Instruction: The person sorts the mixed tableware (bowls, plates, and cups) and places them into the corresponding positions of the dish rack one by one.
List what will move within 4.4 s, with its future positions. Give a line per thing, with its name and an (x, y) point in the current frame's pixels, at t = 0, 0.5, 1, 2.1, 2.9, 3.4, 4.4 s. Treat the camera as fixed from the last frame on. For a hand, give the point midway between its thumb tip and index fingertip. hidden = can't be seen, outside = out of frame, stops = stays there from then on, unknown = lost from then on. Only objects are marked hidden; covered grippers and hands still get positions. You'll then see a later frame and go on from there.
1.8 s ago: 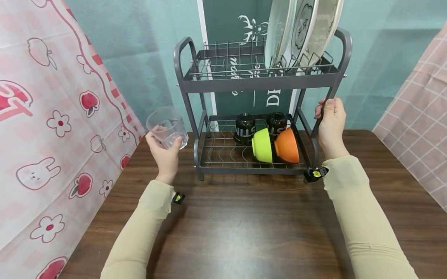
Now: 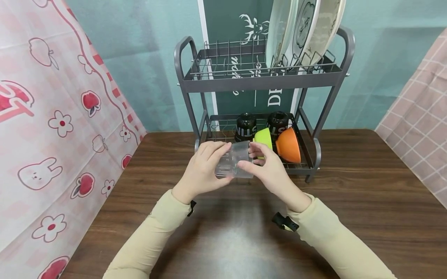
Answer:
clear drinking glass: (234, 160) (236, 154) (235, 151) (222, 127) stops
left hand: (236, 161) (225, 152) (229, 145) (222, 122) (225, 126) (224, 123) (222, 120)
right hand: (249, 152) (255, 147) (255, 142) (342, 93) (334, 97) stops

